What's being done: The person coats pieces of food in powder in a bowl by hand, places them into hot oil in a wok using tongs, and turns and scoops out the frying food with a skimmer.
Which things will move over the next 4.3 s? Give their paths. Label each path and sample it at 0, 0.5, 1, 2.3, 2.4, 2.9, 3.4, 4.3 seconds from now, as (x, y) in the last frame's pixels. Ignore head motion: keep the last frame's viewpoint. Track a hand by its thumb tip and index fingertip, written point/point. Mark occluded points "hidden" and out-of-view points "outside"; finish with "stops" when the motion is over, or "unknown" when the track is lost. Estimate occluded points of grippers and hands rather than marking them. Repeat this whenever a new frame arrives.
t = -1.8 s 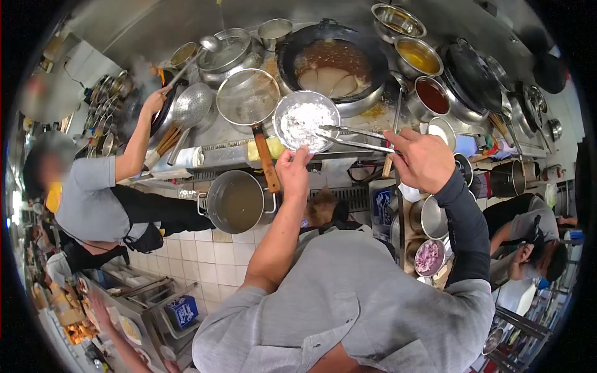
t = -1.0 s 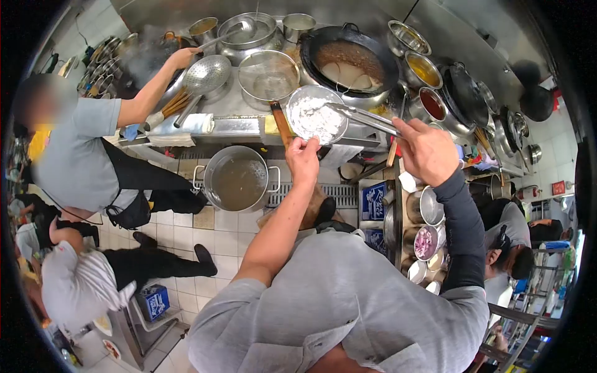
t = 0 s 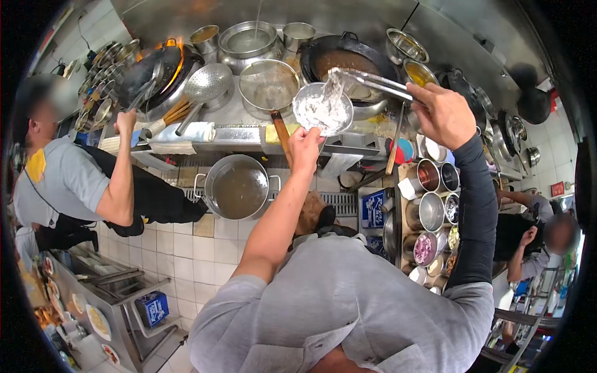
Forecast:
small metal bowl of white powder: (323, 109) (328, 80) (334, 66) (298, 77) (298, 78) (295, 84) (298, 79) (299, 79)
metal tongs: (381, 85) (401, 26) outside (372, 38) (368, 40) (356, 35) (328, 54) (395, 24)
powder-coated food strips: (331, 91) (339, 36) (356, 4) (354, 57) (344, 57) (344, 57) hidden hidden
powder-coated food strips: hidden hidden hidden hidden hidden hidden (291, 70) (362, 32)
left hand: (318, 128)/(315, 134) (323, 96)/(322, 101) (329, 80)/(328, 81) (293, 94)/(292, 97) (292, 95)/(291, 98) (289, 101)/(288, 105) (293, 97)/(288, 105) (292, 96)/(291, 96)
right hand: (421, 108)/(414, 88) (431, 53)/(427, 35) (434, 8)/outside (388, 43)/(392, 39) (382, 46)/(388, 42) (375, 43)/(376, 38) (360, 58)/(352, 47) (414, 34)/(413, 28)

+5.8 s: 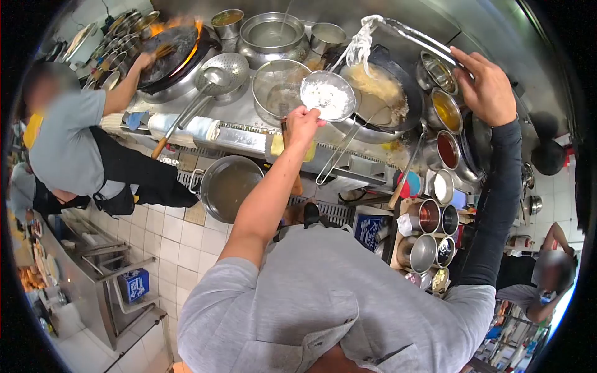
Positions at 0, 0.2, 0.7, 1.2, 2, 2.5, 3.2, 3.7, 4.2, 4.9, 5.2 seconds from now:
small metal bowl of white powder: (327, 96) (332, 95) (319, 101) (305, 93) (318, 93) (318, 94) (314, 97) (328, 96) (360, 86) (330, 86) (316, 93)
metal tongs: (424, 41) (449, 36) (420, 72) (418, 64) (382, 62) (437, 71) (396, 77) (379, 81) (453, 46) (428, 93) (424, 70)
powder-coated food strips: (360, 44) (386, 34) (402, 74) hidden hidden hidden hidden hidden hidden hidden hidden
powder-coated food strips: hidden hidden hidden hidden (336, 56) (407, 55) hidden hidden hidden hidden hidden
powder-coated food strips: hidden hidden hidden hidden hidden hidden hidden (334, 84) (407, 42) (409, 94) hidden
left hand: (318, 111)/(316, 115) (322, 109)/(320, 114) (304, 120)/(303, 123) (296, 108)/(297, 108) (306, 109)/(305, 113) (307, 110)/(307, 111) (304, 113)/(302, 117) (314, 115)/(312, 120) (349, 99)/(346, 102) (318, 103)/(318, 102) (304, 109)/(305, 109)
right hand: (461, 71)/(454, 50) (478, 65)/(474, 47) (435, 81)/(439, 77) (437, 82)/(438, 72) (421, 83)/(413, 63) (455, 89)/(454, 80) (420, 91)/(415, 73) (413, 93)/(405, 78) (479, 72)/(477, 56) (444, 105)/(446, 102) (439, 86)/(441, 77)

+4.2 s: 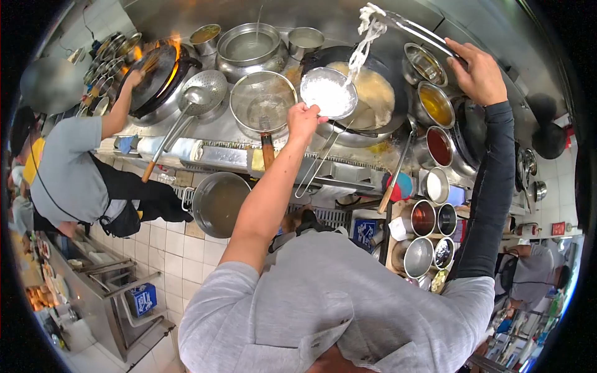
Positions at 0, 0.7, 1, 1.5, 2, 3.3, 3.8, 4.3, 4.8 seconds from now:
small metal bowl of white powder: (328, 93) (297, 97) (282, 107) (288, 109) (300, 105) (301, 109) (304, 104) (310, 109) (316, 107)
metal tongs: (420, 34) (408, 89) (396, 66) (324, 104) (397, 72) (356, 90) (362, 92) (336, 101) (344, 96)
powder-coated food strips: (366, 39) (388, 93) hidden hidden hidden hidden hidden hidden hidden
left hand: (318, 108)/(315, 112) (286, 116)/(286, 116) (274, 124)/(275, 124) (281, 125)/(279, 130) (290, 120)/(287, 127) (293, 126)/(289, 132) (295, 121)/(290, 128) (298, 124)/(294, 131) (302, 123)/(300, 126)
right hand: (454, 59)/(449, 41) (426, 101)/(429, 97) (416, 82)/(417, 71) (355, 112)/(346, 95) (420, 86)/(421, 75) (391, 99)/(382, 84) (388, 100)/(387, 92) (367, 105)/(357, 91) (375, 100)/(366, 89)

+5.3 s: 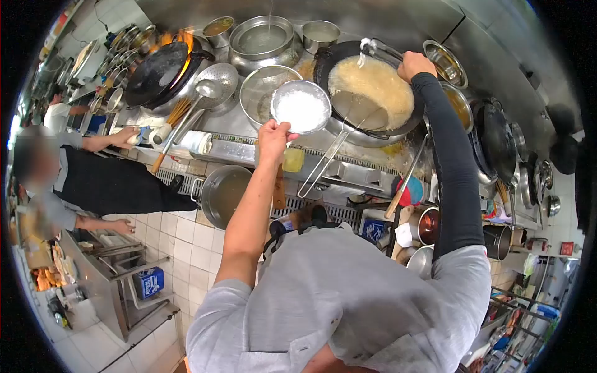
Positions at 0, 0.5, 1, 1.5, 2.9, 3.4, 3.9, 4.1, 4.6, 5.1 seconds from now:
small metal bowl of white powder: (300, 106) (291, 103) (286, 104) (286, 118) outside outside outside outside hidden hidden
metal tongs: (387, 53) (423, 84) (357, 186) (351, 182) stops
left hand: (289, 123)/(287, 125) (279, 122)/(275, 127) (274, 126)/(272, 128) (271, 138)/(266, 140) outside (307, 306)/(303, 306) (310, 257)/(309, 258) (334, 211)/(322, 196) (336, 213)/(333, 217) (258, 249)/(259, 252)
right hand: (406, 68)/(409, 63) (434, 105)/(436, 104) (387, 186)/(400, 178) (394, 181)/(399, 184) (277, 331)/(283, 329) (278, 326)/(282, 323) (297, 321)/(300, 320) (295, 329)/(297, 327) (338, 284)/(339, 282) (294, 178)/(313, 174)

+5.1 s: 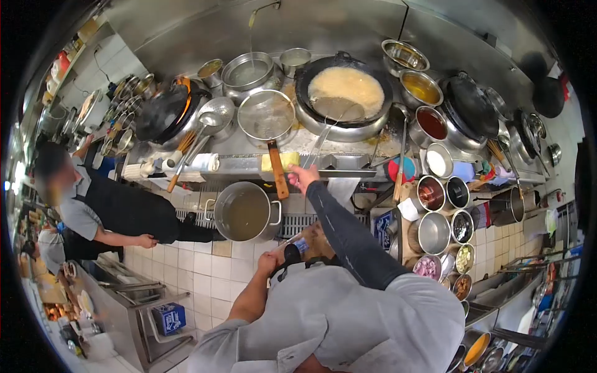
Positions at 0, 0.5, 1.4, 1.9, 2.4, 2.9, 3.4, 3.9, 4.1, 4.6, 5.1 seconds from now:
mesh skimmer with wire handle: (339, 109) (345, 102) (339, 90) (338, 92) (312, 88) (326, 83) (322, 80) (344, 93) (345, 89) (333, 86) (307, 74)
large mesh strainer with wooden handle: (267, 115) (267, 115) (269, 116) (278, 111) (283, 120) (278, 114) (277, 112) (269, 112) (269, 112) (268, 111) (275, 112)
golden fried food chunks: hidden hidden (321, 98) (320, 101) (292, 107) (267, 115) (268, 114) (262, 113) (262, 114) (258, 112) (264, 113)
left hand: (273, 255)/(275, 258) (261, 260)/(262, 262) (285, 173)/(285, 174) (290, 185)/(289, 183) (294, 188)/(293, 186) (281, 181)/(281, 179) (280, 179)/(281, 176) (274, 175)/(274, 174) (273, 174)/(272, 172) (268, 175)/(269, 173) (273, 176)/(274, 174)
right hand: (291, 167)/(309, 166) (370, 131)/(371, 135) (375, 137)/(371, 135) (379, 143)/(374, 139) (339, 158)/(336, 150) (351, 141)/(349, 132) (345, 140)/(338, 133) (382, 151)/(380, 142) (368, 142)/(367, 137) (353, 130)/(349, 126) (342, 138)/(339, 129)

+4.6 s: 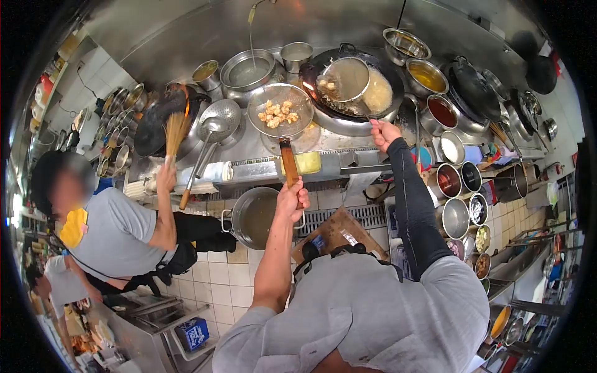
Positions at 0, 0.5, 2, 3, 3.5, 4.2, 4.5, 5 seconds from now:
mesh skimmer with wire handle: (344, 80) (322, 71) (272, 57) (387, 83) (373, 89) (387, 69) (381, 66) (392, 91)
large mesh strainer with wooden handle: (280, 111) (288, 112) (267, 119) (207, 116) (191, 102) (282, 77) (289, 74) (284, 74)
golden fried food chunks: (278, 114) (285, 115) (268, 120) (211, 119) (225, 125) stops
left hand: (301, 181)/(301, 179) (306, 182)/(306, 180) (289, 183)/(288, 179) (224, 174)/(221, 171) (215, 172)/(205, 166) (290, 173)/(285, 172) (291, 172)/(286, 168) (285, 168)/(282, 165)
right hand: (377, 126)/(372, 122) (375, 137)/(369, 127) (310, 103)/(311, 96) (397, 125)/(393, 124) (402, 129)/(396, 123) (408, 115)/(404, 110) (404, 116)/(400, 108) (404, 136)/(402, 128)

